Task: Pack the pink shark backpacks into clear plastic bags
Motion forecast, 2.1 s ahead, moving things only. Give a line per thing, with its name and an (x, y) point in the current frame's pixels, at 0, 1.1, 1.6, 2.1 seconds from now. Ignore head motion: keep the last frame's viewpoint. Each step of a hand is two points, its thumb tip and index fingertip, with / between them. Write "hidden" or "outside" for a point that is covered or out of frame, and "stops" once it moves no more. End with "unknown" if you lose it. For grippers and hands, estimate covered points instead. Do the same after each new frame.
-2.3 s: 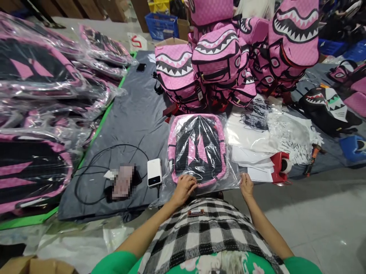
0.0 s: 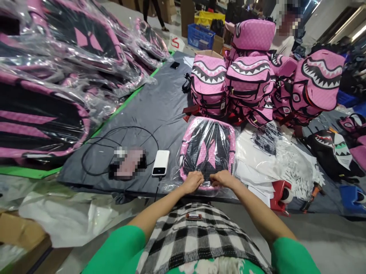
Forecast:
left hand: (204, 179)/(201, 186) (185, 178)/(184, 181) stops
right hand: (213, 184)/(215, 181) (266, 186)/(265, 188) unknown

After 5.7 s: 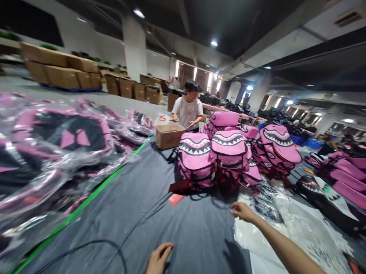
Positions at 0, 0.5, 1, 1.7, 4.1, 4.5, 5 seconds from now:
pink shark backpack: (230, 150) (230, 149) (235, 159) outside (228, 254) stops
right hand: (229, 211)/(230, 210) (224, 169)/(222, 162) (250, 152)/(258, 150) outside outside outside outside

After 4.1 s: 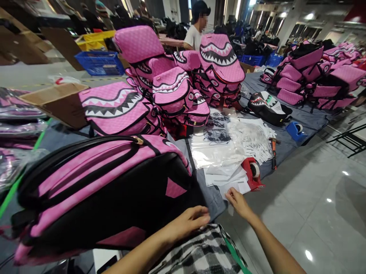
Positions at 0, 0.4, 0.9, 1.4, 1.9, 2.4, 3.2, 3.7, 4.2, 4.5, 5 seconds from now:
pink shark backpack: (109, 194) (109, 194) (109, 194) (109, 194) (109, 194) (109, 194) (134, 187) (120, 220) (132, 227) (131, 229) (146, 204)
translucent white wrapping sheet: (230, 192) (205, 202) (159, 225) (83, 183) (93, 173) (69, 203) (109, 202) (104, 242) (115, 259) (102, 268) (111, 178)
right hand: (226, 193)/(228, 198) (208, 210)/(205, 208) (175, 199)/(184, 199) (45, 122)/(109, 123) (97, 132)/(82, 133) (90, 171)/(88, 163) (134, 167)/(132, 161) (141, 224)/(132, 192) (144, 238)/(166, 201) (140, 244)/(162, 194) (142, 175)/(146, 169)

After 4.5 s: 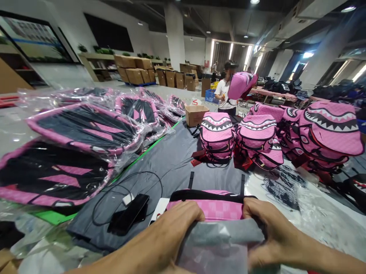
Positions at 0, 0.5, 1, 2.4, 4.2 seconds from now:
pink shark backpack: (209, 225) (216, 215) (208, 215) (201, 247) (198, 241)
translucent white wrapping sheet: (217, 242) (227, 183) (222, 186) outside (195, 269)
left hand: outside/(204, 232) (204, 178)/(208, 182) (198, 191)/(203, 184) (177, 257)/(181, 254) (165, 247)/(170, 263)
right hand: (242, 251)/(255, 223) (241, 194)/(246, 193) (236, 204)/(242, 195) (224, 262)/(235, 263) outside

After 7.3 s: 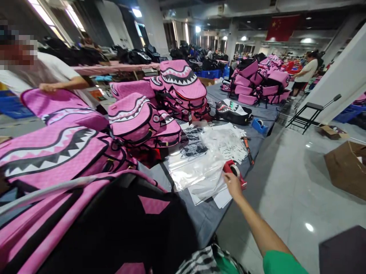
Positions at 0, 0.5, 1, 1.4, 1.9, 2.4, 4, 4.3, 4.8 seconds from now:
pink shark backpack: hidden hidden hidden outside outside outside hidden (114, 216) (114, 216)
translucent white wrapping sheet: hidden hidden hidden outside outside outside hidden (66, 202) (66, 202)
right hand: (221, 177)/(219, 177) (243, 179)/(244, 182) (209, 185)/(215, 195) outside/(75, 234) outside/(83, 234) outside/(74, 237) (176, 235)/(173, 237) (215, 204)/(215, 205) (221, 191)/(223, 194)

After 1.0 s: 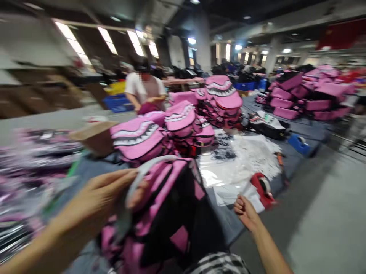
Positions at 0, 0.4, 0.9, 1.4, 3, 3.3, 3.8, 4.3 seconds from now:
pink shark backpack: hidden (155, 237) (159, 243) (160, 245) hidden (171, 186) stops
translucent white wrapping sheet: hidden (144, 204) (148, 208) (152, 199) hidden (160, 164) stops
right hand: (238, 187)/(242, 199) (149, 178)/(170, 181) (150, 186)/(170, 184) (145, 186)/(165, 184) (205, 220)/(202, 222) (238, 211)/(237, 213) (244, 201)/(245, 205) (234, 200)/(236, 202)

